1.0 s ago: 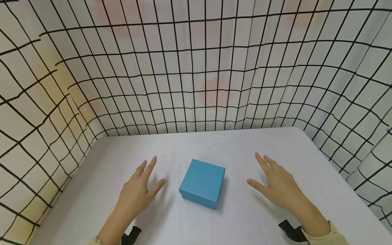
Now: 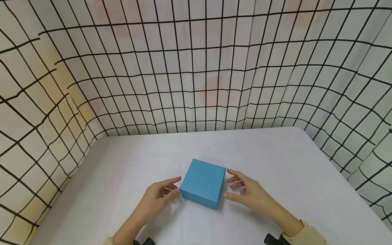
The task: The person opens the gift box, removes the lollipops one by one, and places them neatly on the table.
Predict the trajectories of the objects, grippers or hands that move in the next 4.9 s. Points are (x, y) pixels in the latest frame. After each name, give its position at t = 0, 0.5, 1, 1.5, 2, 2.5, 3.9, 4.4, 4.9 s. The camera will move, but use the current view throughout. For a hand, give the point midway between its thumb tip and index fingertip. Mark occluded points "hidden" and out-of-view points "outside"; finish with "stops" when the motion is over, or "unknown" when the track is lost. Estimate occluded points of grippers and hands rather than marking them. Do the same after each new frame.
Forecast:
blue box lid: (203, 180) (203, 180) (203, 180) (203, 180) (203, 179) (203, 175) (187, 170) (169, 172) (151, 167)
left hand: (184, 183) (186, 185) (187, 188) (187, 188) (187, 187) (186, 185) (167, 178) (148, 178) (133, 176)
right hand: (227, 181) (226, 179) (225, 177) (225, 176) (225, 174) (225, 170) (212, 166) (197, 169) (181, 178)

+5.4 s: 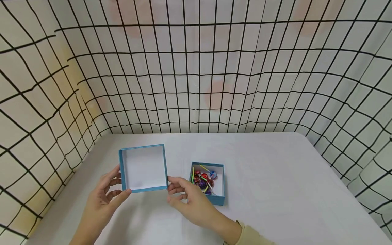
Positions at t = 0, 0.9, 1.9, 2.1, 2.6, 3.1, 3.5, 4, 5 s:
blue box lid: (144, 168) (139, 182) (141, 186) stops
left hand: (130, 176) (130, 189) (131, 193) (131, 194) (130, 188) (160, 182) (180, 182) (191, 184) (192, 184)
right hand: (169, 187) (158, 199) (158, 203) (159, 203) (163, 206) (189, 191) (210, 177) (211, 179) (210, 182)

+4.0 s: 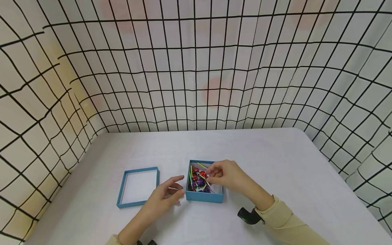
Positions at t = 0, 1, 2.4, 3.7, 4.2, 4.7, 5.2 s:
dark red lollipop with green stick: (196, 171) (196, 171) (198, 170) (238, 162) (241, 165) stops
right hand: (210, 178) (208, 180) (211, 171) (254, 161) (257, 161) (255, 162) (255, 164)

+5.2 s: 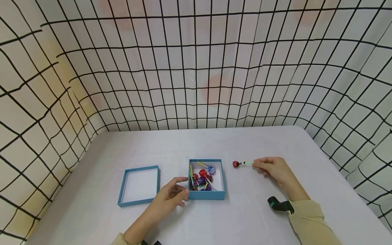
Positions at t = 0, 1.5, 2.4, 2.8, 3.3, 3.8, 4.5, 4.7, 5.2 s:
right hand: (255, 162) (255, 164) (255, 164) (254, 165) (252, 163) (238, 162) (224, 166) (222, 167) (217, 172)

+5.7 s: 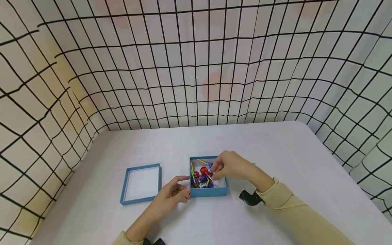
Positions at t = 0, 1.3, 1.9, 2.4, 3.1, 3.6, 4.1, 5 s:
bright red lollipop with white stick: (205, 171) (205, 170) (205, 168) (205, 166) (216, 158) (228, 156) (237, 158) (244, 169)
right hand: (215, 176) (215, 177) (215, 168) (217, 163) (230, 155) (243, 153) (254, 156) (259, 166)

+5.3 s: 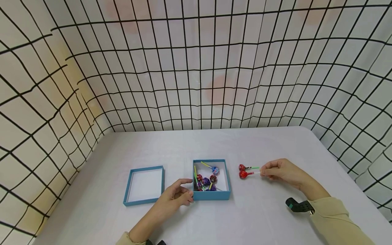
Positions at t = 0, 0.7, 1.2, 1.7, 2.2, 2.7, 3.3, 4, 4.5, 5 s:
right hand: (263, 172) (263, 173) (263, 174) (263, 174) (263, 175) (263, 174) (264, 174) (265, 172) (265, 168) (255, 165)

